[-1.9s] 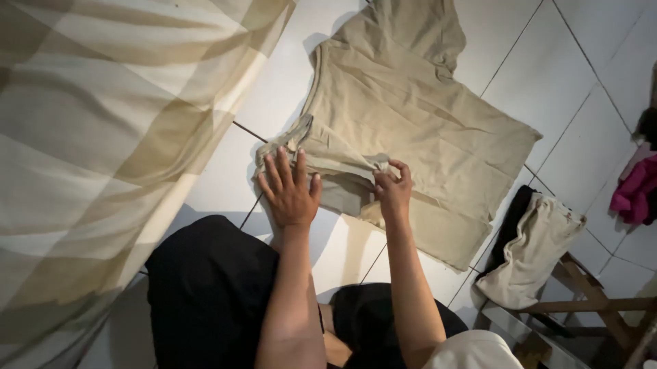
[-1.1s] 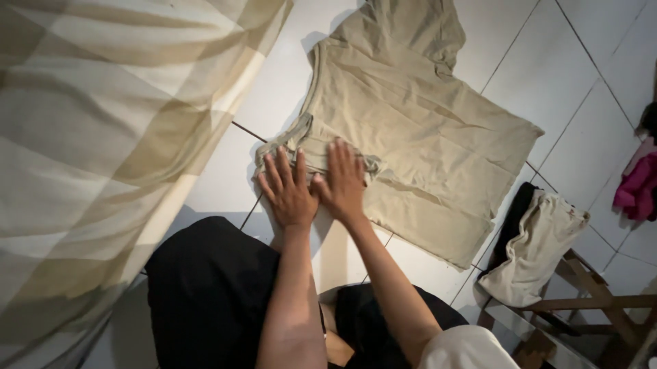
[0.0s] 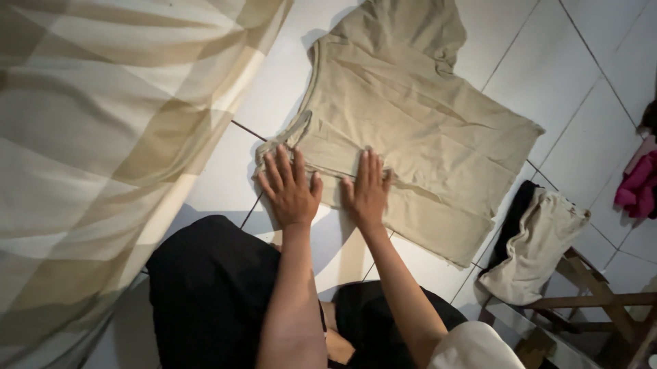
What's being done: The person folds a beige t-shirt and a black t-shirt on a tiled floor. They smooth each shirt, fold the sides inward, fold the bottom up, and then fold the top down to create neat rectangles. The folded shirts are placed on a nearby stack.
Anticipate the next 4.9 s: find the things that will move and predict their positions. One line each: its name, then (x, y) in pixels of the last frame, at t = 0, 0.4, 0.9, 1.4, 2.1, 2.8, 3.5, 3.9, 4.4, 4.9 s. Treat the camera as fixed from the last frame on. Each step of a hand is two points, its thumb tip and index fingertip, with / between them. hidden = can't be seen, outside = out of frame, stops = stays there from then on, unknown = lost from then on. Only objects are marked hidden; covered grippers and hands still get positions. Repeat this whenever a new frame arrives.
beige Arizona t-shirt: (400, 135) (404, 133) (422, 143) (418, 170) (382, 179) (377, 172) (391, 176) (376, 199) (366, 205) (360, 198)
left hand: (316, 172)/(296, 147) (317, 171)/(298, 146) (324, 168)/(303, 142) (310, 199)/(316, 194) (325, 176)/(319, 156) (348, 42)/outside (365, 44)/(366, 19) (290, 184)/(295, 162) (296, 80)/(276, 79) (293, 66)/(272, 71)
right hand: (341, 178)/(360, 152) (351, 178)/(373, 154) (420, 222)/(446, 208) (456, 269)/(467, 272) (460, 255)/(463, 256) (483, 164)/(484, 163) (489, 192)/(495, 195) (451, 237)/(457, 227) (460, 227)/(467, 228) (450, 231)/(452, 232)

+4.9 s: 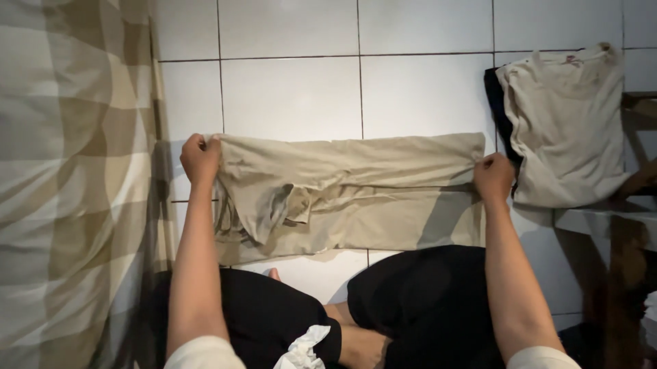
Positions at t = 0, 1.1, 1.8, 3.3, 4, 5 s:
beige Arizona t-shirt: (347, 193) (354, 186) (358, 178) (352, 170) (364, 171) (337, 174)
left hand: (217, 137)/(207, 152) (231, 141)/(228, 144) (238, 153)/(229, 151) (290, 126)/(283, 101) (259, 135)/(235, 118) (274, 181)/(270, 170)
right hand: (481, 160)/(485, 161) (455, 126)/(462, 125) (455, 136)/(479, 119) (454, 141)/(485, 116) (467, 132)/(492, 114) (325, 175)/(326, 173)

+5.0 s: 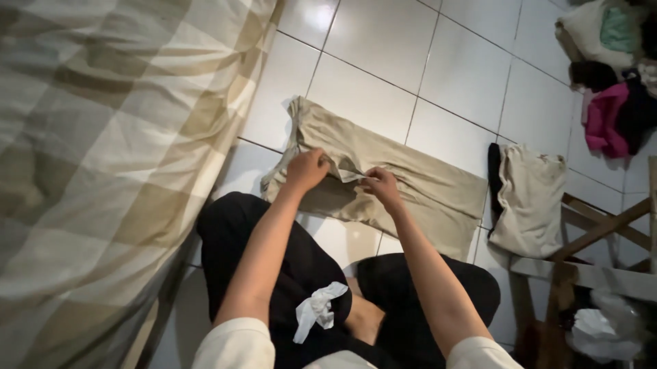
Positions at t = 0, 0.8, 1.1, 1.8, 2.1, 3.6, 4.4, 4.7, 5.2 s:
beige Arizona t-shirt: (380, 176) (369, 188) (375, 179) (375, 174) (382, 175) (418, 171) (426, 177) (422, 176) (417, 176)
left hand: (328, 161)/(326, 151) (327, 164)/(324, 155) (310, 165)/(308, 164) (305, 182)/(298, 183) (301, 170)/(288, 161) (436, 191)/(436, 187) (399, 124)/(393, 123) (392, 127)/(381, 124) (403, 155)/(407, 131)
right hand: (364, 176)/(364, 175) (353, 184)/(357, 168) (362, 187)/(370, 177) (306, 155)/(327, 135) (333, 145)/(339, 131) (448, 172)/(449, 171) (479, 153)/(479, 155) (473, 154)/(475, 154) (430, 158)/(441, 145)

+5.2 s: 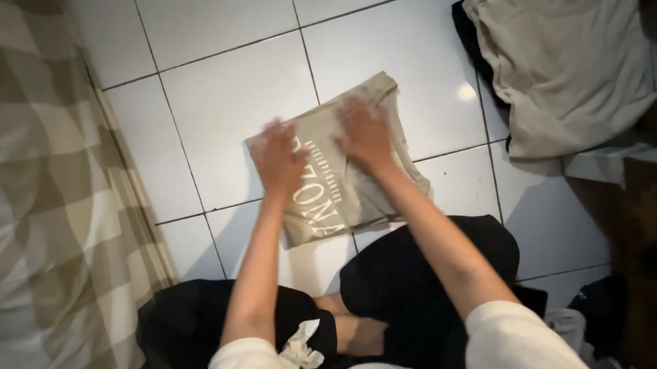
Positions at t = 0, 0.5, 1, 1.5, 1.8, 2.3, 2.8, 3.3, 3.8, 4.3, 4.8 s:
beige Arizona t-shirt: (337, 166) (331, 165) (317, 147) (296, 161) (291, 174) (290, 167) (294, 174) (300, 174) (300, 174) (302, 171) (307, 166)
left hand: (307, 153)/(291, 123) (307, 160)/(293, 137) (266, 148)/(239, 133) (248, 195)/(222, 186) (249, 197)/(227, 179) (312, 246)/(297, 238) (293, 252)/(293, 252) (291, 257)/(293, 251) (315, 239)/(308, 219) (316, 245)/(300, 221) (321, 256)/(300, 226)
right hand: (336, 136)/(341, 105) (319, 161)/(323, 130) (304, 156)/(299, 138) (306, 242)/(304, 235) (305, 247)/(304, 244) (401, 156)/(407, 159) (380, 161)/(387, 147) (393, 161)/(399, 158) (332, 224)/(321, 201) (349, 198)/(355, 166) (362, 198)/(368, 161)

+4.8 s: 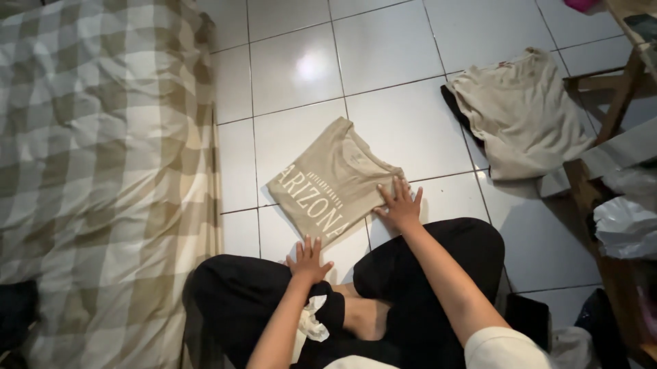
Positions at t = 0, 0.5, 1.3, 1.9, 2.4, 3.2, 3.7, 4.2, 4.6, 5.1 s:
beige Arizona t-shirt: (333, 182) (333, 179) (338, 182) (342, 186) (343, 189) (341, 182) (342, 180) (328, 192) (317, 195) (344, 178)
left hand: (333, 263)/(318, 237) (327, 199)/(315, 182) (302, 191)/(285, 180) (302, 195)/(286, 181) (304, 198)/(289, 185) (304, 198)/(288, 188) (311, 193)/(291, 182) (328, 232)/(316, 235) (289, 189)/(270, 188) (320, 149)/(319, 145)
right hand: (372, 210)/(378, 184) (379, 201)/(396, 179) (340, 167)/(344, 144) (330, 151)/(338, 130) (312, 167)/(311, 146) (281, 166)/(282, 156) (403, 186)/(429, 189) (363, 157)/(376, 141) (353, 195)/(360, 192) (378, 159)/(386, 134)

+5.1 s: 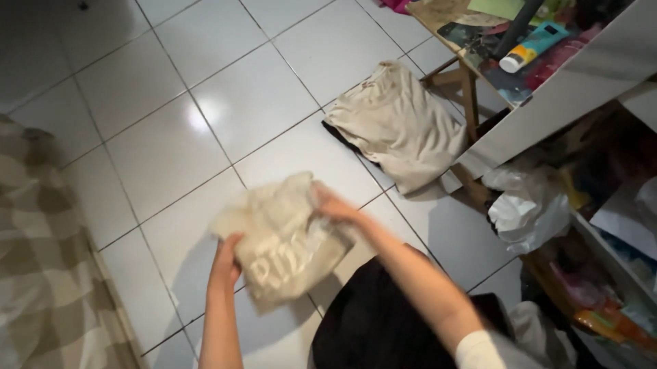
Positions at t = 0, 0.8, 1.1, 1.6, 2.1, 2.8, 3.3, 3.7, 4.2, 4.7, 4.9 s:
beige Arizona t-shirt: (282, 241) (418, 119) stops
black printed t-shirt: (341, 138) (341, 138) (341, 138) (366, 137) (366, 143) (364, 141) (365, 148) (327, 215) (257, 273) (285, 312) (278, 317)
left hand: (241, 233)/(239, 223) (377, 167)/(376, 162) (378, 150)/(379, 150) (388, 155)/(385, 152) (379, 158)/(379, 160) (383, 156)/(385, 154) (389, 164)/(387, 170) (307, 242)/(299, 255) (245, 284)/(224, 284) (294, 288)/(292, 273) (269, 284)/(280, 285)
right hand: (308, 213)/(307, 181) (394, 155)/(398, 129) (390, 150)/(393, 132) (402, 146)/(402, 131) (396, 149)/(397, 133) (395, 149)/(398, 129) (400, 142)/(400, 137) (410, 138)/(411, 132) (312, 258)/(318, 237) (283, 260)/(293, 257) (284, 242)/(290, 247)

